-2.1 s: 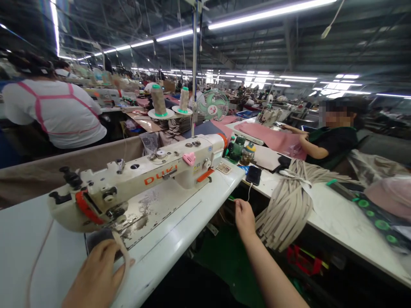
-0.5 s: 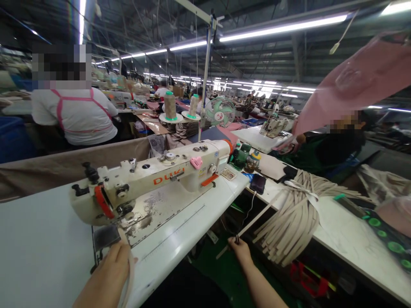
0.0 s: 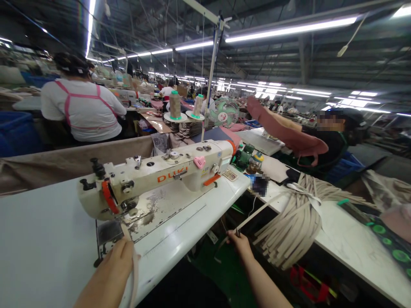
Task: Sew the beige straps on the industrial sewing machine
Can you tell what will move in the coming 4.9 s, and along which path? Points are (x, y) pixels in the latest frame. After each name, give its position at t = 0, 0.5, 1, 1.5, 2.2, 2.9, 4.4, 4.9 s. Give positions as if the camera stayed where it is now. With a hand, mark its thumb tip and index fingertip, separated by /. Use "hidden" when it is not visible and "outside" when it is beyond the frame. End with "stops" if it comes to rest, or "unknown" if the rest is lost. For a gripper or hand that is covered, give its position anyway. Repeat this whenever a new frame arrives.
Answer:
beige strap: (134, 252) (134, 251) (132, 248) (131, 245) (129, 238) (122, 230) (110, 198) (109, 194)
beige strap: (247, 221) (238, 223) (216, 229) (188, 241) (173, 244) (166, 241) (146, 252) (131, 252)
black thread snips: (237, 233) (227, 237) (215, 242) (197, 249) (184, 251) (178, 248) (159, 257) (143, 255)
left hand: (133, 248)/(134, 245) (125, 256)/(135, 247) (126, 256)/(134, 245) (122, 256)/(134, 244) (117, 257)/(133, 242) (126, 248)/(133, 240) (112, 218)/(117, 206) unknown
right hand: (231, 226)/(232, 230) (239, 214)/(233, 220) (205, 226)/(202, 226) (185, 253)/(191, 257) (177, 253)/(177, 257) (165, 253)/(166, 251) (146, 263)/(145, 242) (131, 260)/(129, 246)

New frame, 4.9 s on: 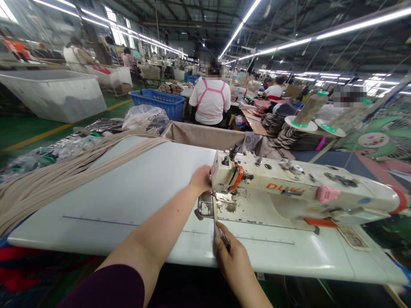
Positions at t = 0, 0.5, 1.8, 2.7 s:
beige strap: (212, 171) (213, 168) (166, 179) (154, 176)
beige strap: (216, 228) (216, 223) (212, 199) (214, 196)
black thread snips: (224, 240) (222, 235) (195, 209) (215, 226)
right hand: (217, 235)/(215, 221) (216, 234)/(215, 220) (194, 202)/(190, 211) (219, 226)/(216, 208)

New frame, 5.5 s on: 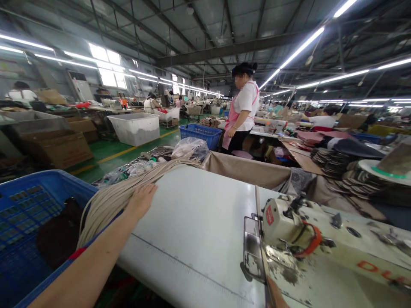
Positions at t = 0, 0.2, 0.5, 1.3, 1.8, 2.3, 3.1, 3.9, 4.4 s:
beige strap: hidden (263, 246) (263, 247) (264, 253) (261, 227) (261, 222) hidden (236, 207) (233, 216)
left hand: (150, 194)/(157, 188) (180, 213)/(182, 203) (241, 275)/(248, 254) (271, 304)/(268, 268) (266, 282)/(266, 259) (265, 277)/(266, 255) unknown

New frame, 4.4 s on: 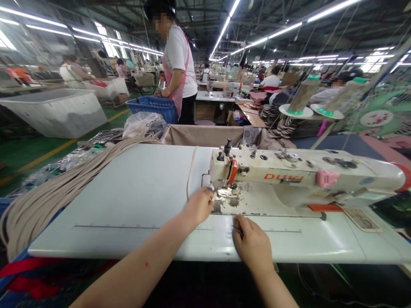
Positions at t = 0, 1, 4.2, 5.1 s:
beige strap: (189, 175) (216, 209) (214, 219) (218, 221)
left hand: (212, 201)/(213, 202) (220, 223)/(216, 208) (206, 217)/(213, 212) (208, 223)/(220, 217)
right hand: (241, 228)/(236, 219) (307, 254)/(291, 250) outside outside/(376, 307)

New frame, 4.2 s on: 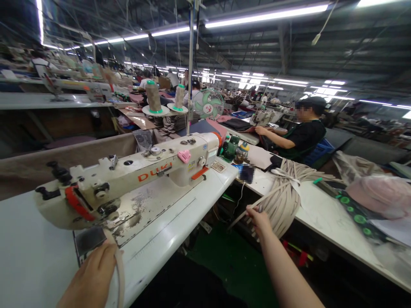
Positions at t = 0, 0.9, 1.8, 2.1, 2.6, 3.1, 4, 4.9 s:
beige strap: (118, 255) (119, 256) (111, 240) (109, 237) (110, 237) (110, 238) (111, 236) (94, 223)
beige strap: (252, 207) (233, 213) (207, 212) (195, 226) (183, 236) (177, 240) (171, 245) (167, 243)
left hand: (102, 265)/(115, 248) (104, 272)/(120, 248) (104, 272)/(120, 248) (113, 262)/(119, 247) (100, 267)/(117, 245) (102, 263)/(109, 244) (102, 266)/(113, 246) (87, 254)/(107, 229)
right hand: (245, 206)/(247, 208) (236, 200)/(232, 206) (198, 222)/(195, 222) (188, 235)/(183, 236) (178, 250)/(176, 253) (175, 256)/(177, 262) (170, 261)/(173, 267) (165, 268)/(165, 268)

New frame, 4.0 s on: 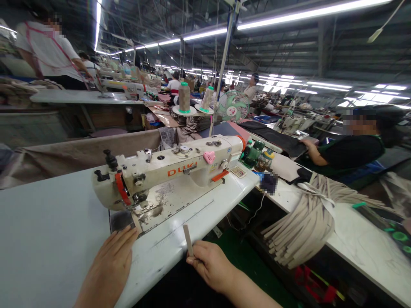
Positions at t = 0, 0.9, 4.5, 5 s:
beige strap: (136, 222) (125, 208) hidden hidden
beige strap: (189, 243) (186, 240) (135, 224) (135, 224)
black thread snips: hidden (193, 260) (98, 259) (84, 266)
left hand: (128, 248)/(137, 232) (117, 235)/(134, 215) unknown
right hand: (187, 259)/(189, 266) (183, 265)/(182, 265) (102, 259)/(97, 277) (91, 261)/(82, 287)

